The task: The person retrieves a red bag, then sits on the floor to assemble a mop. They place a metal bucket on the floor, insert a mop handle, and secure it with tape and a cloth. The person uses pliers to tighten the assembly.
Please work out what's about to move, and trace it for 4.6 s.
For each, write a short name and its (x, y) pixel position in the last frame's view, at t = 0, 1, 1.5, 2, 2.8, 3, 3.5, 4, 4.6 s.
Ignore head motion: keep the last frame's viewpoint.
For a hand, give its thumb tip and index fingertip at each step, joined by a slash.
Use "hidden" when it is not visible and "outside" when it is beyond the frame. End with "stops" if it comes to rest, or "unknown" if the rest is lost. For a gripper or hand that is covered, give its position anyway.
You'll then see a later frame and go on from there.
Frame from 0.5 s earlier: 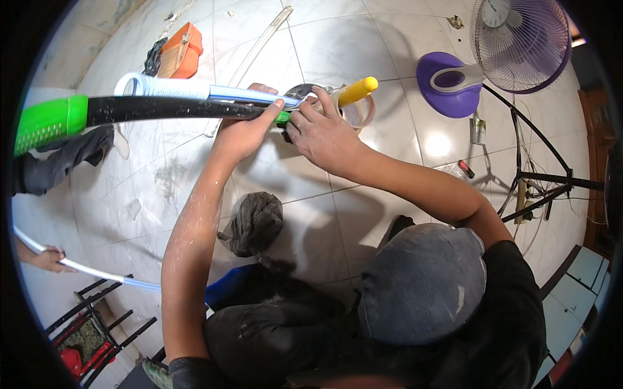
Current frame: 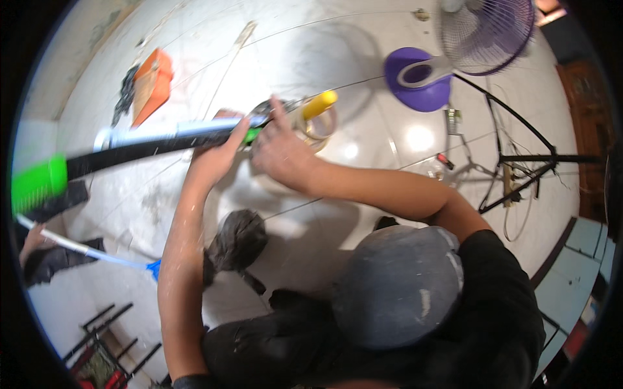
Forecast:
orange-handled pliers: hidden outside outside outside outside outside outside (313, 12) (405, 38)
metal bucket with mop handles and tape rolls: (280, 124) (284, 133) stops
left hand: (248, 122)/(243, 122) (268, 159)/(254, 146) (271, 164)/(261, 149) (268, 168)/(259, 148) (269, 171)/(254, 147) (271, 169)/(257, 148) (270, 164)/(258, 152) stops
right hand: (269, 157)/(273, 153) (372, 109)/(371, 101) (326, 21)/(330, 24) (316, 31)/(324, 30) (324, 24)/(326, 28) (335, 25)/(332, 31) (287, 19)/outside (259, 25)/outside (371, 38)/outside

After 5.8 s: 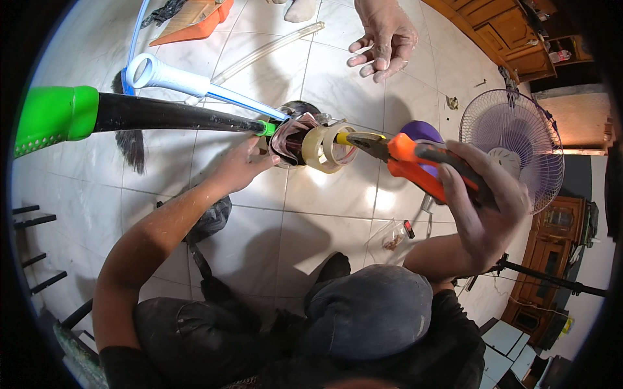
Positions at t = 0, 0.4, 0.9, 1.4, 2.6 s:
orange-handled pliers: (419, 160) (383, 122) (305, 107) stops
black plastic bag: (209, 218) (209, 218) (209, 218) (209, 218) (210, 140)
metal bucket with mop handles and tape rolls: (297, 136) (300, 137) (293, 137) (295, 141) (323, 161)
left hand: (277, 160)/(267, 139) (277, 160)/(266, 138) (274, 161)/(263, 140) (260, 176)/(252, 140) (206, 125)/(207, 110)
right hand: (446, 169)/(457, 144) (391, 111)/(395, 95) (314, 69)/(321, 45) (322, 186)/(323, 172) (321, 181)/(328, 175)

